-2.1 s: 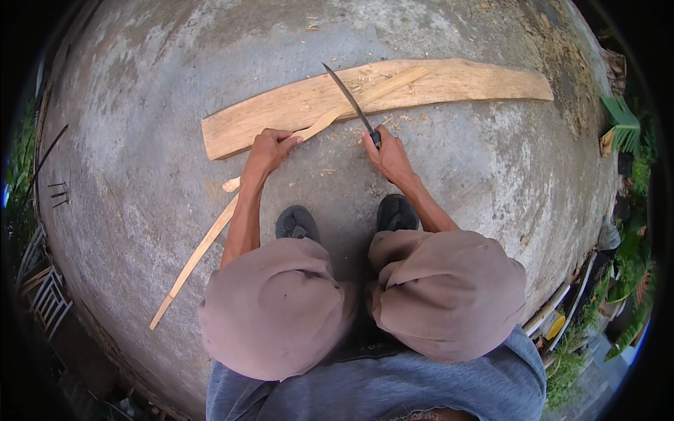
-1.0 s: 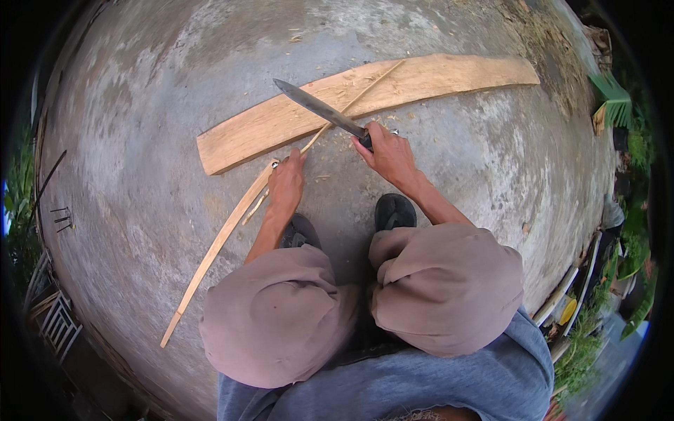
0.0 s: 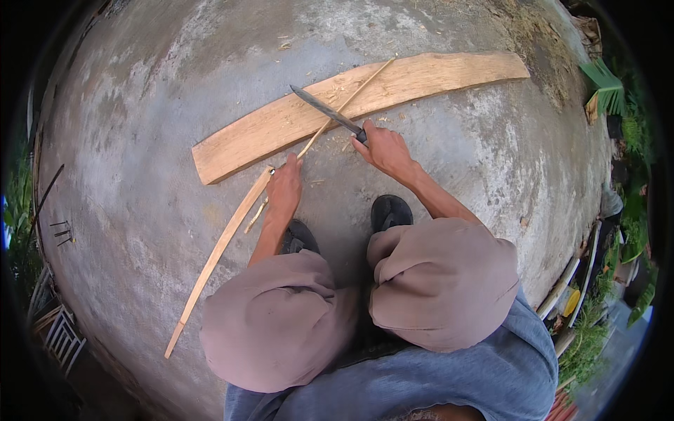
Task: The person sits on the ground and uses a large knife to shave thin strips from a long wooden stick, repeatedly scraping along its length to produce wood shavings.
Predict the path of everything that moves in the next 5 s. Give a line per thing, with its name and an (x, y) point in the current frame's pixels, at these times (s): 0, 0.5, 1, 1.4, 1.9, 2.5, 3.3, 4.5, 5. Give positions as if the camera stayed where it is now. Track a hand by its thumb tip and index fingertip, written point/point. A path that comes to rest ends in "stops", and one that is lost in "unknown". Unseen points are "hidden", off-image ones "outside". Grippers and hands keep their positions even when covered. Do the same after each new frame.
large knife with black handle: (337, 117) (356, 122) (364, 115) (363, 115) (361, 115) (358, 115) (319, 126) (325, 131) (339, 111)
right hand: (355, 141)/(371, 136) (356, 132)/(356, 142) (362, 133)/(369, 138) (360, 131)/(367, 137) (355, 132)/(362, 137) (354, 133)/(361, 137) (353, 151)/(358, 138) (360, 152)/(365, 137) (364, 139)/(371, 128)

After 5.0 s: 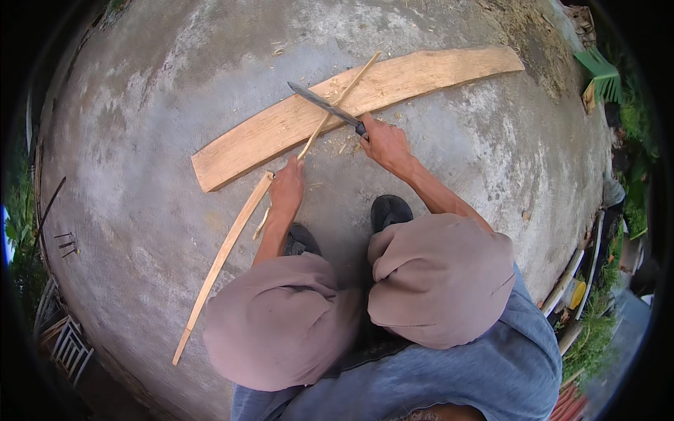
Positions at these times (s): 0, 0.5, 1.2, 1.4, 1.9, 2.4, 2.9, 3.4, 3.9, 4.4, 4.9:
large knife with black handle: (336, 112) (324, 124) (331, 122) (350, 108) (378, 105) (357, 102) (373, 80) (352, 111) (312, 127) (333, 116) (324, 132)
right hand: (362, 138)/(369, 127) (359, 149)/(363, 132) (364, 147)/(367, 132) (371, 138)/(375, 124) (366, 124)/(374, 128) (359, 121)/(368, 125) (361, 109)/(370, 116) (352, 129)/(361, 134) (349, 147)/(357, 129) (359, 143)/(366, 130) (363, 148)/(370, 133)

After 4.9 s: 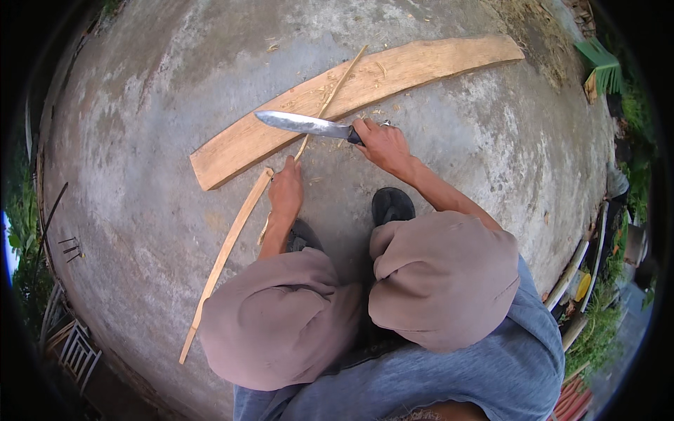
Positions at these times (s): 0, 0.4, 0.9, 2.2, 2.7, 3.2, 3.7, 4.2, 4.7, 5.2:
large knife with black handle: (320, 127) (337, 107) (362, 85) (314, 111) (312, 132) (336, 110) (343, 109) (343, 86) (354, 81) (316, 100)
left hand: (300, 164)/(292, 161) (299, 162)/(291, 160) (298, 162)/(288, 159) (297, 165)/(291, 163) (298, 166)/(289, 161) (298, 163)/(290, 158) (297, 161)/(291, 164) (290, 170)/(284, 175) stops
right hand: (359, 141)/(366, 126) (362, 137)/(370, 121) (356, 107)/(365, 115) (346, 135)/(353, 115) (357, 145)/(362, 127) (363, 135)/(370, 118) (350, 131)/(358, 129) (344, 108)/(355, 114) (342, 110)/(350, 117) (341, 130)/(351, 116)

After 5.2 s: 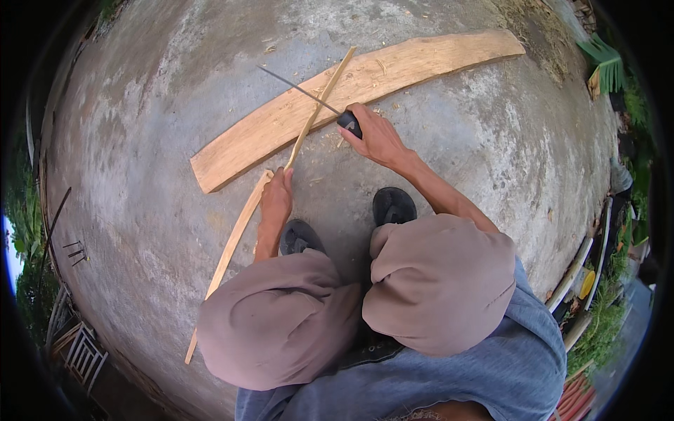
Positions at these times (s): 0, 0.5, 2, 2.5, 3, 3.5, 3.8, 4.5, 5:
large knife with black handle: (316, 100) (302, 139) (342, 102) (342, 88) (333, 108) (347, 91) (317, 93) (316, 122) (325, 103)
right hand: (342, 130)/(352, 115) (345, 148)/(349, 130) (347, 122)/(358, 120) (341, 110)/(356, 115) (336, 118)/(351, 120) (339, 119)/(353, 126) (341, 127)/(348, 111) (350, 137)/(352, 122) (349, 127)/(360, 116)

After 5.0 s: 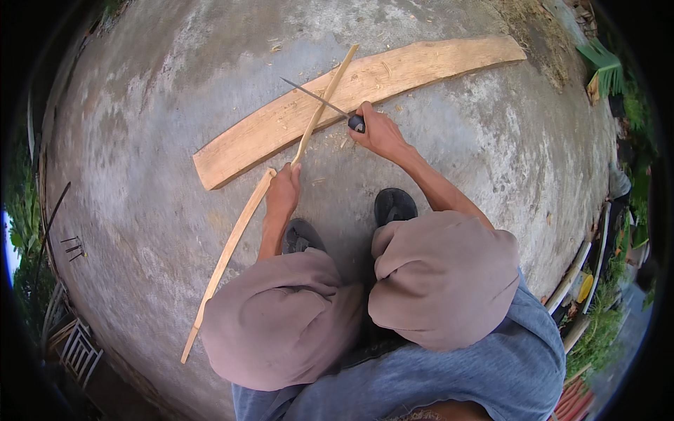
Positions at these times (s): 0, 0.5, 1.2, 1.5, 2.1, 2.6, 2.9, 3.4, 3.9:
large knife with black handle: (327, 104) (342, 104) (347, 100) (323, 131) (308, 133) (321, 119) (320, 118) (322, 119) (345, 110)
left hand: (299, 167)/(292, 176) (291, 165)/(284, 177) (298, 169)/(294, 187) (304, 172)/(301, 183) (303, 172)/(299, 177) (304, 171)/(300, 176) (303, 171)/(298, 178) (304, 169)/(300, 178) (286, 169)/(277, 188)
right hand: (351, 128)/(362, 118) (342, 118)/(357, 124) (347, 124)/(360, 124) (350, 151)/(356, 138) (341, 152)/(345, 137) (346, 145)/(352, 129) (348, 144)/(354, 127) (351, 143)/(358, 129) (350, 130)/(361, 129)

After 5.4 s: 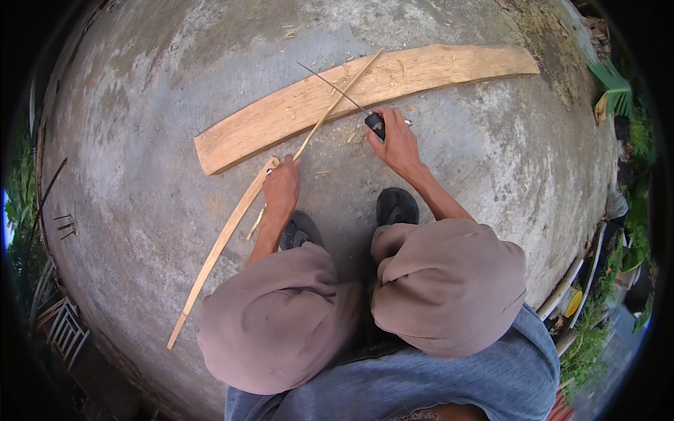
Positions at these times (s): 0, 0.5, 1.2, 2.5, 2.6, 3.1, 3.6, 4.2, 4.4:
large knife with black handle: (345, 97) (348, 104) (345, 104) (342, 113) (355, 104) (364, 102) (377, 88) (360, 99) (361, 101)
left hand: (300, 161)/(290, 163) (311, 158)/(303, 161) (313, 157)/(305, 158) (312, 156)/(305, 157) (313, 153)/(307, 158) (310, 153)/(304, 157) stops
right hand: (368, 129)/(377, 116) (367, 132)/(377, 118) (367, 134)/(376, 122) (370, 138)/(380, 125) (371, 136)/(382, 124) (369, 122)/(379, 119) (367, 113)/(377, 120) stops

